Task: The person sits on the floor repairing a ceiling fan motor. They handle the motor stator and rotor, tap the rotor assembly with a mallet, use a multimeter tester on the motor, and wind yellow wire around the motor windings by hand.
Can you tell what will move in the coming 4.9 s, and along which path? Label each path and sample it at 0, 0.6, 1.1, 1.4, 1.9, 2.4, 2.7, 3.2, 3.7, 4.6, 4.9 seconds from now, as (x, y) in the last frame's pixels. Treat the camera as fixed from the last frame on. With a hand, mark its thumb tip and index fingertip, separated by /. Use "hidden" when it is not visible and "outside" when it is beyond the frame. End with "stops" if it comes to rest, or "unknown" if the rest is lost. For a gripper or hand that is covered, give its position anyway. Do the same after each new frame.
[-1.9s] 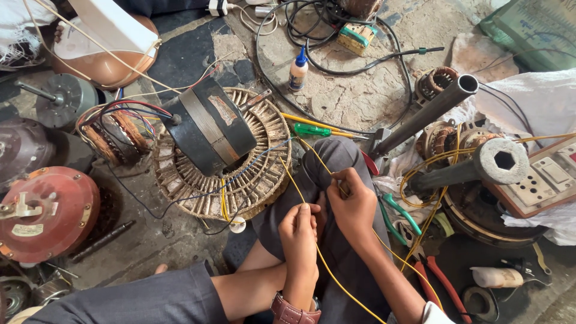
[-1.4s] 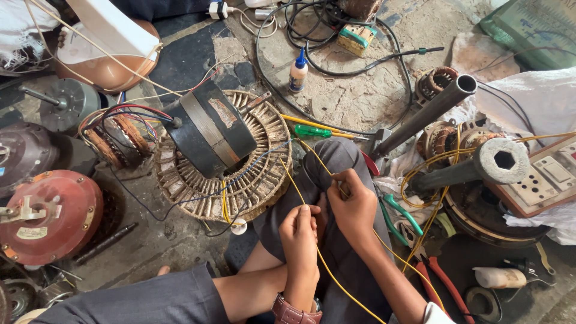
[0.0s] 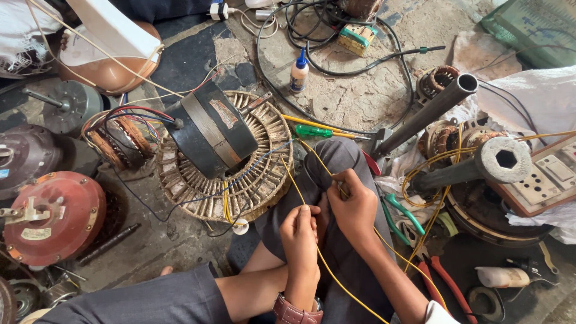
yellow test wire: (319, 250) (316, 263) (318, 265) (302, 199) (299, 198) (301, 198) (320, 261) (321, 264) (260, 240) (258, 193) (259, 196)
yellow test wire: (379, 236) (367, 204) (368, 194) (364, 187) (358, 189) (358, 191) (357, 207) (355, 207) (376, 204) (367, 185) (366, 191)
left hand: (306, 206)/(320, 212) (303, 207)/(316, 213) (303, 206)/(318, 212) (303, 204)/(317, 209) (301, 205)/(314, 210) (302, 205)/(315, 210) (305, 200)/(316, 210) (304, 202)/(316, 207) (263, 253)/(262, 249) (262, 202)/(278, 204) (263, 204)/(277, 205)
right hand: (333, 183)/(337, 178) (313, 149)/(316, 144) (310, 147)/(313, 142) (305, 146)/(308, 139) (301, 145)/(305, 140) (301, 147)/(304, 141) (293, 169)/(294, 159) (286, 178)/(287, 171) (311, 154)/(316, 146) (310, 137)/(315, 130) (311, 135)/(314, 131)

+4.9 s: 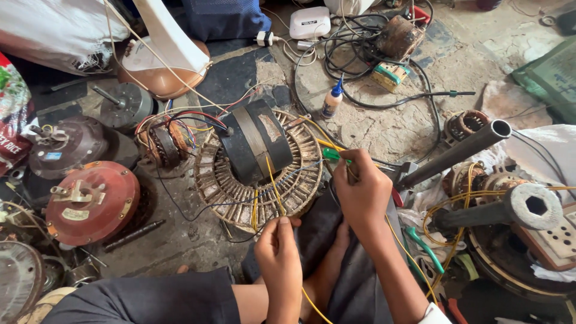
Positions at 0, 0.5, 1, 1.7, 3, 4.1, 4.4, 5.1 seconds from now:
yellow test wire: (283, 212) (284, 216) (317, 188) (328, 250) (327, 298) (325, 299) (324, 297) (296, 219)
yellow test wire: (389, 221) (380, 223) (396, 215) (396, 225) (404, 261) (404, 259) (402, 258) (390, 251)
left hand: (285, 219)/(299, 223) (287, 224)/(299, 230) (319, 196)/(330, 203) (310, 186)/(324, 192) (318, 227)/(331, 236) (316, 228)/(329, 236) (316, 229)/(329, 237) (297, 229)/(306, 235)
right hand: (341, 161)/(344, 157) (316, 181)/(317, 174) (348, 156)/(355, 151) (347, 166)/(353, 159) (363, 204)/(367, 199) (361, 201)/(363, 197) (359, 201)/(363, 197) (351, 205)/(353, 200)

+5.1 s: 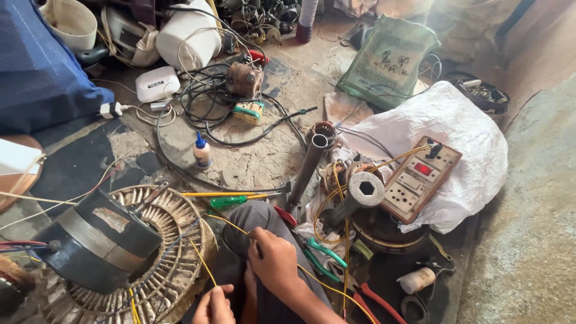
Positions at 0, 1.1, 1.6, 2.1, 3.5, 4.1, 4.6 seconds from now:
yellow test wire: (213, 281) (217, 274) (239, 277) (230, 275) hidden hidden hidden
yellow test wire: (301, 268) (218, 269) (242, 273) (231, 272) hidden hidden hidden
black cylindrical motor: (97, 241) (97, 241) (97, 241) (97, 241) (97, 241) (134, 206) (146, 202)
left hand: (218, 291)/(230, 291) (222, 281)/(235, 279) (248, 289)/(261, 288) (238, 281)/(252, 273) outside outside outside
right hand: (252, 243)/(253, 238) (402, 203)/(400, 203) (426, 148)/(438, 142) (408, 168)/(409, 165) (313, 313)/(277, 265) (200, 170)/(193, 158) (189, 163)/(185, 157)

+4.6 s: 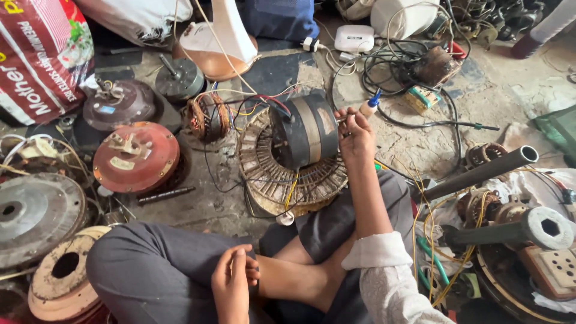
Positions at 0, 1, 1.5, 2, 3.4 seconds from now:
thin dark blue motor lead wire: (227, 190) (227, 190) (227, 190) (227, 190) (262, 259)
left hand: (241, 251)/(250, 248) (243, 248)/(252, 246) (249, 249)/(258, 248) (265, 250)/(262, 246) (231, 254)/(221, 243)
right hand: (351, 118)/(350, 111) (345, 108)/(354, 107) (332, 189)/(330, 164) (328, 205)/(324, 195) (286, 237)/(300, 212)

